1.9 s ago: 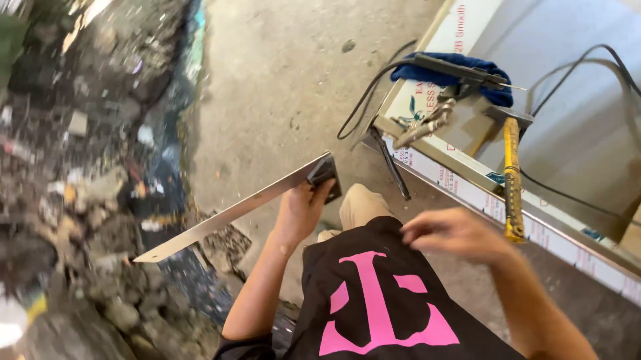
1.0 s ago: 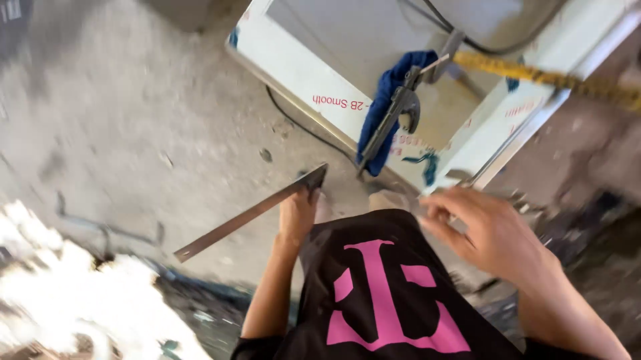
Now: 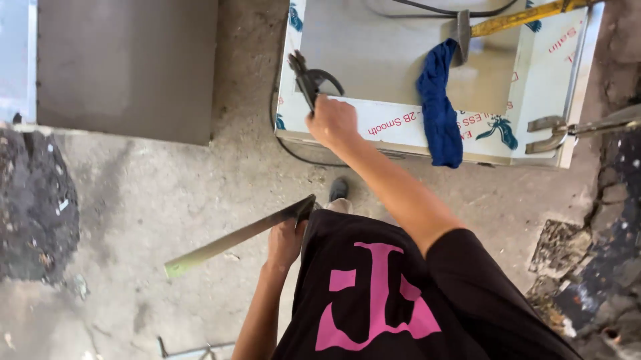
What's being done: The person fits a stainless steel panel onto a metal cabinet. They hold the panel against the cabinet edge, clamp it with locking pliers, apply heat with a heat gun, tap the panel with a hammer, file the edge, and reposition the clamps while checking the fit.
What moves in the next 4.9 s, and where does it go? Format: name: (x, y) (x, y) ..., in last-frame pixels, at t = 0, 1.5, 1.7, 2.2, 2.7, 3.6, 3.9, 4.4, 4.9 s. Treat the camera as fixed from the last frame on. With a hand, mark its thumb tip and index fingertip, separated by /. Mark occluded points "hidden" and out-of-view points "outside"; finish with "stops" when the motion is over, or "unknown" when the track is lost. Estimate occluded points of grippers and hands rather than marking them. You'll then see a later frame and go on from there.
steel try square with black handle: (245, 234) (482, 154) (486, 139) (497, 132) (490, 140) (497, 138) (499, 139) (505, 137) (480, 124)
black welding electrode holder with cable: (309, 88) (328, 102) stops
blue cloth: (439, 106) (458, 300) (441, 299) (429, 300) (434, 295) (573, 177) (566, 182) (556, 189) (547, 196)
left hand: (306, 225)/(299, 219) (471, 165)/(470, 163) (468, 166)/(464, 166) (471, 162)/(468, 162) (472, 165)/(470, 165) (477, 163)/(471, 164) (477, 164)/(473, 165) (481, 165)/(475, 166) (461, 167)/(461, 162)
right hand: (314, 115)/(326, 112) (472, 302)/(476, 296) (458, 307)/(459, 301) (444, 304)/(445, 300) (449, 299)/(450, 294) (575, 197)/(594, 183) (557, 188)/(565, 182) (557, 186)/(572, 180) (573, 208)/(577, 203)

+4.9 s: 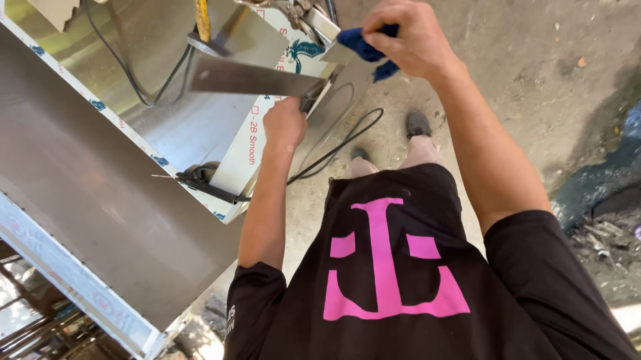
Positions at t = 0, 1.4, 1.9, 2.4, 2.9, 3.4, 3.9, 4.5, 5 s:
steel try square with black handle: (265, 81) (266, 69) (258, 63) (263, 62) (262, 60) (260, 63) (175, 82) (190, 83) (189, 71)
blue cloth: (369, 48) (329, 137) (330, 134) (328, 132) (328, 130) (333, 136) (233, 98) (243, 94) (217, 81)
yellow-handled hammer: (198, 6) (198, 6) (198, 6) (198, 6) (198, 6) (198, 6) (198, 6) (201, 2) outside
left hand: (302, 113)/(299, 109) (321, 87)/(316, 84) (323, 81)/(315, 86) (326, 79)/(319, 79) (327, 78)/(320, 75) (322, 88)/(317, 83) (234, 112)/(233, 108) (237, 116)/(225, 116) (238, 83)/(233, 84)
right hand: (367, 49)/(364, 42) (328, 120)/(325, 123) (332, 115)/(330, 119) (329, 114)/(326, 117) (330, 111)/(328, 114) (334, 116)/(332, 119) (206, 96)/(210, 84) outside (197, 0)/outside

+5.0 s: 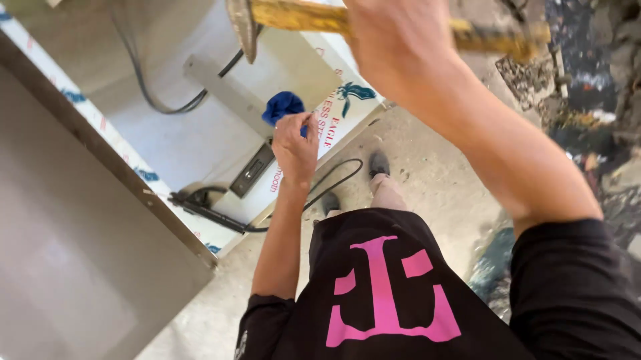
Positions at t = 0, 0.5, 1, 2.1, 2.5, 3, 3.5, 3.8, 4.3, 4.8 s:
blue cloth: (284, 109) (305, 143) stops
yellow-handled hammer: (371, 24) (439, 200) (403, 185) (417, 168) (419, 172) (423, 170) (425, 167) (424, 171) (427, 162) (414, 172)
left hand: (315, 116)/(309, 116) (394, 116)/(419, 86) (395, 109)/(418, 84) stops
right hand: (380, 38)/(390, 24) (429, 199)/(435, 192) (395, 184)/(399, 181) (407, 167)/(411, 158) (407, 169)/(411, 158) (410, 170)/(415, 157) (411, 168)/(414, 156) (410, 174)/(412, 161) (414, 162)/(419, 149) (402, 174)/(406, 164)

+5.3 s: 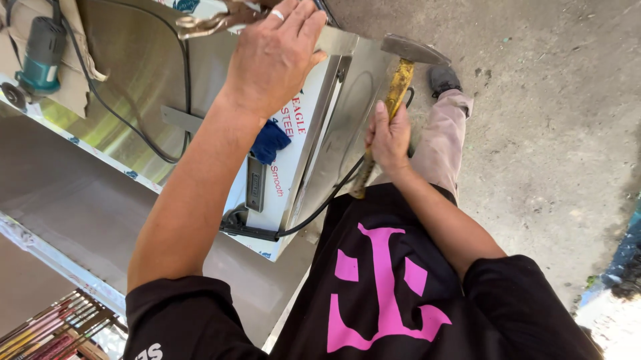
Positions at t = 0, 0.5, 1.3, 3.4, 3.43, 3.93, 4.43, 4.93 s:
yellow-handled hammer: (388, 110) (354, 122) (403, 102) (314, 122) (305, 118) (255, 104) stops
right hand: (379, 105)/(379, 112) (349, 108)/(350, 118) (373, 114)/(371, 86) (313, 128)/(321, 114) (305, 125)/(311, 104) (333, 62)/(338, 51) (312, 53)/(307, 39) (316, 49)/(313, 38)

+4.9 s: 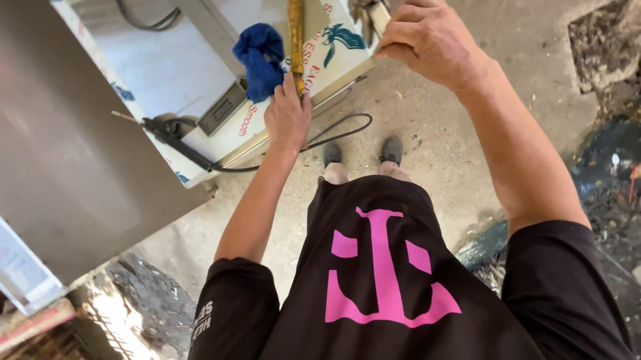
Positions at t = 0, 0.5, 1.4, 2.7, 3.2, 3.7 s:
steel try square with black handle: (213, 35) (220, 45) (140, 53) (339, 42) (340, 42) (289, 16)
left hand: (308, 99)/(287, 74) (245, 111)/(228, 86) (205, 99)/(190, 106) (347, 83)/(344, 79) (349, 82)/(345, 77) (309, 72)/(303, 60)

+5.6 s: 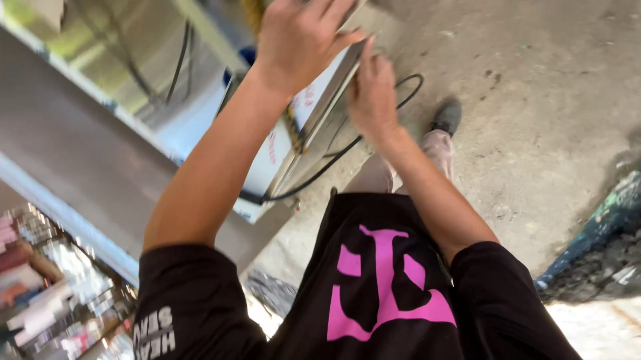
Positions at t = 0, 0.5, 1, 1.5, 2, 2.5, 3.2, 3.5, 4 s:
black welding electrode holder with cable: (248, 196) (267, 205) (290, 217) (391, 138) (386, 115) (379, 108) stops
right hand: (355, 79)/(373, 38) (233, 210)/(219, 191) (302, 234)/(298, 209) (393, 157)/(388, 154) (384, 133)/(377, 141) (379, 127)/(370, 137) (378, 125)/(363, 132) stops

